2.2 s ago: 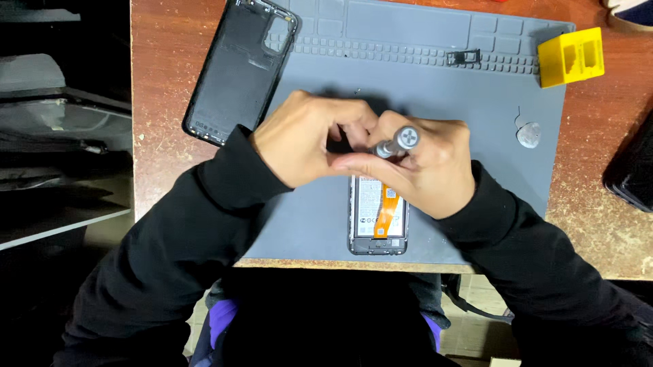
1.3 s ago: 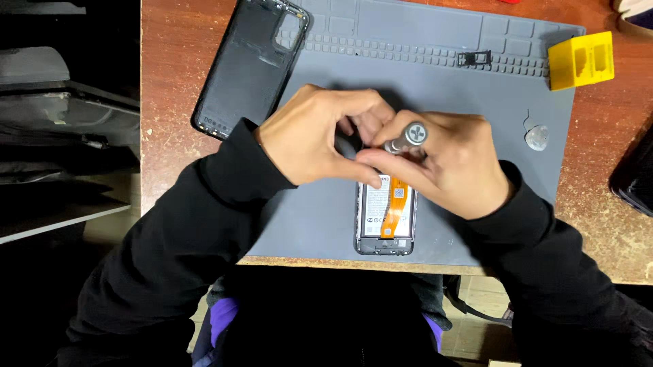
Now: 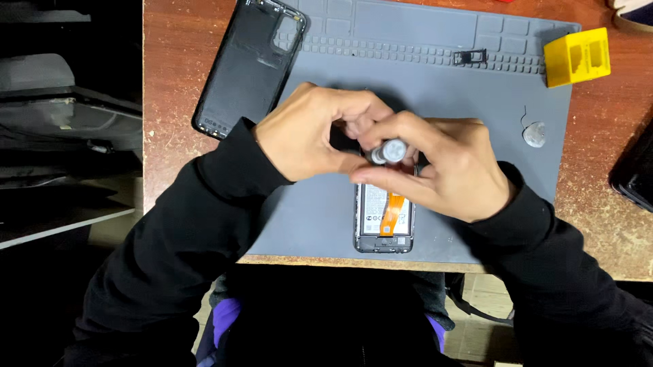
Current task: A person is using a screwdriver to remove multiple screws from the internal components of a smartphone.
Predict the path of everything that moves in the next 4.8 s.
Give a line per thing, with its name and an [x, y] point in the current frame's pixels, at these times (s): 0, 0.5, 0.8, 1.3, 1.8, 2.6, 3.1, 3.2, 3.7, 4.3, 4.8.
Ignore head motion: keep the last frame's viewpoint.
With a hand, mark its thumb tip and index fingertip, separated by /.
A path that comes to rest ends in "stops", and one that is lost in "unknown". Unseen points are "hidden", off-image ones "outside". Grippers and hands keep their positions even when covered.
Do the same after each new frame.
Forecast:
silver precision screwdriver: [387, 153] [404, 138] [407, 123] [436, 69] [430, 73] [479, 129] [471, 130] stops
tiny screw: hidden hidden hidden hidden [372, 110] [420, 161] [416, 163] stops
left hand: [387, 176]/[384, 135] [383, 167]/[381, 136] [370, 153]/[388, 116] [345, 73]/[350, 64] [348, 88]/[357, 82] [399, 144]/[406, 139] [403, 145]/[412, 141] [402, 145]/[411, 141] stops
right hand: [356, 174]/[373, 143] [356, 168]/[381, 147] [369, 154]/[378, 133] [413, 72]/[414, 76] [406, 79]/[408, 81] [463, 123]/[464, 133] [457, 124]/[460, 131] [455, 124]/[460, 131] [453, 124]/[456, 127] stops

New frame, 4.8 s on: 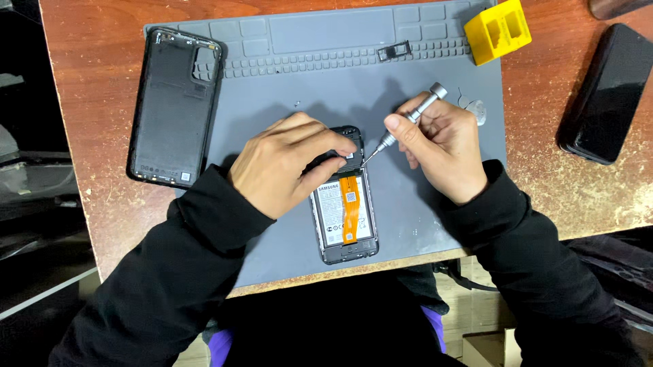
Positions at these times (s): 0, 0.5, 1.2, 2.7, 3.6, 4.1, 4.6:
silver precision screwdriver: [406, 122] [407, 123] [413, 132] [398, 151] [388, 163] [397, 149] [395, 148]
left hand: [343, 157]/[347, 154] [344, 158]/[348, 156] [348, 163]/[352, 158] [375, 170]/[367, 155] [373, 172]/[370, 155] [353, 171]/[355, 160] [354, 169]/[354, 162]
right hand: [391, 121]/[397, 121] [390, 123]/[397, 123] [386, 136]/[396, 133] [370, 167]/[381, 149] [361, 177]/[372, 156] [376, 173]/[377, 155] [372, 166]/[376, 153]

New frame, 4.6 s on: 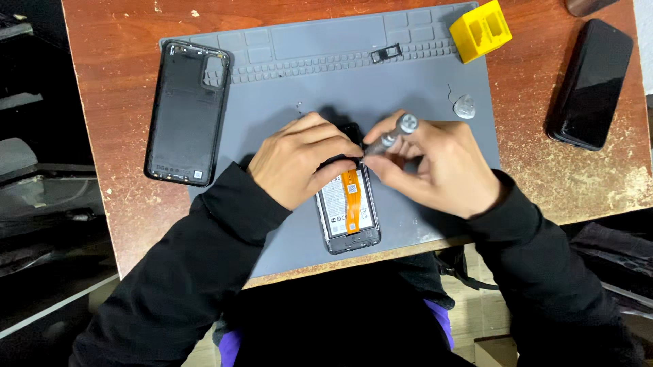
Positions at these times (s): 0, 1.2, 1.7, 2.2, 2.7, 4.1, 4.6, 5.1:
silver precision screwdriver: [390, 137] [401, 136] [398, 142] [403, 132] [389, 141] [348, 84] [419, 103] [409, 109]
tiny screw: hidden hidden hidden hidden hidden [299, 109] [372, 134] [362, 147]
left hand: [353, 161]/[353, 154] [323, 116]/[322, 113] [287, 88]/[288, 83] [288, 94]/[289, 93] [292, 97]/[292, 96] [279, 88]/[286, 88] [314, 110]/[317, 109] [312, 112]/[316, 110]
right hand: [369, 155]/[372, 143] [372, 154]/[381, 145] [369, 157]/[373, 149] [361, 145]/[379, 140] [363, 150]/[374, 148] [331, 96]/[327, 83] [401, 105]/[393, 107] [393, 106]/[389, 114]

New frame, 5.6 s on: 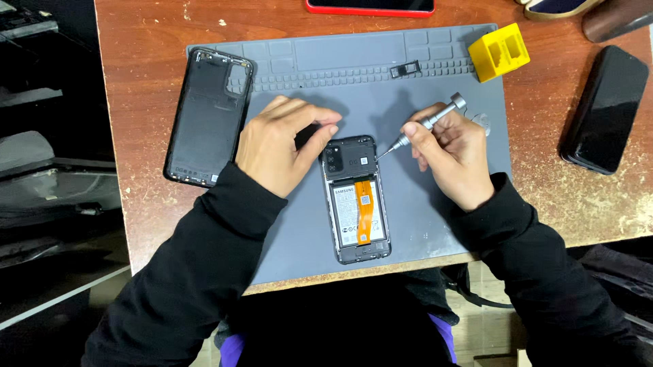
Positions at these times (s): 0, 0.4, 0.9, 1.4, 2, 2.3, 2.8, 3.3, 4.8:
silver precision screwdriver: [423, 125] [423, 125] [422, 143] [416, 136] [412, 136] [414, 128] [415, 136] [401, 125] [406, 131]
right hand: [410, 123]/[407, 131] [407, 126]/[406, 131] [383, 145]/[395, 139] [392, 145]/[393, 145] [393, 147]/[398, 151] [382, 140]/[387, 140] [378, 147]/[388, 146] [379, 143]/[383, 145] [371, 143]/[382, 150]

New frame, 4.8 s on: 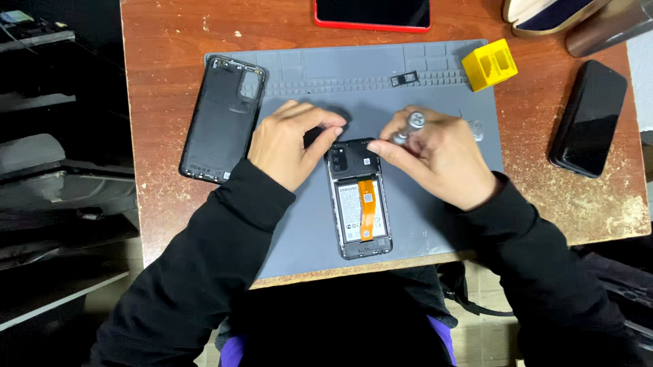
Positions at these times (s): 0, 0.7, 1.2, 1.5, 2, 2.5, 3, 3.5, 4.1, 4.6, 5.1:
silver precision screwdriver: [407, 129] [408, 139] [412, 143] [409, 126] [410, 85] [375, 89] [371, 89] [405, 95] [416, 103] [408, 101] [388, 115]
tiny screw: hidden hidden hidden hidden hidden [322, 113] [325, 110] [358, 117] [359, 121] [360, 124] [359, 130]
left hand: [338, 128]/[341, 128] [338, 130]/[341, 130] [339, 130]/[341, 130] [339, 129]/[340, 129] [320, 107]/[323, 105] [309, 99]/[315, 97] [312, 103]/[318, 100] [321, 108]/[327, 105] [328, 109]/[332, 106] [330, 109]/[331, 111] [328, 115]/[332, 113]
right hand: [376, 140]/[385, 147] [390, 155]/[391, 152] [389, 154]/[391, 149] [383, 140]/[402, 150] [388, 90]/[391, 106] [362, 94]/[354, 88] [360, 95]/[351, 87] [395, 96]/[387, 93] [397, 102]/[393, 101] [392, 100]/[389, 106] [393, 104]/[394, 108]

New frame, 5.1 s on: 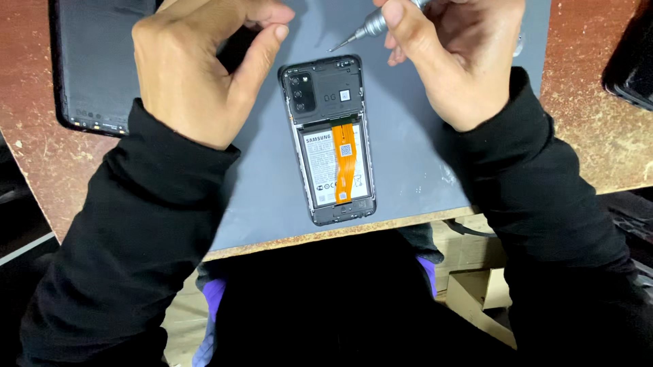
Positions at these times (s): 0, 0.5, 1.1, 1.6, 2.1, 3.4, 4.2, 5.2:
silver precision screwdriver: [380, 20] [471, 92] [450, 219] [449, 233] [441, 248] stops
tiny screw: [331, 51] [358, 135] [383, 210] [379, 214] stops
left hand: [276, 24]/[284, 18] [291, 74]/[294, 66] [373, 281]/[366, 261] [374, 266]/[376, 234] [383, 270]/[382, 227] [382, 268]/[383, 226] [379, 267]/[381, 227] [375, 254]/[380, 225]
right hand: outside/[391, 6] [448, 98]/[438, 90] [435, 220]/[432, 208] [435, 231]/[429, 220] [422, 246]/[422, 240] [427, 248]/[423, 239] stops

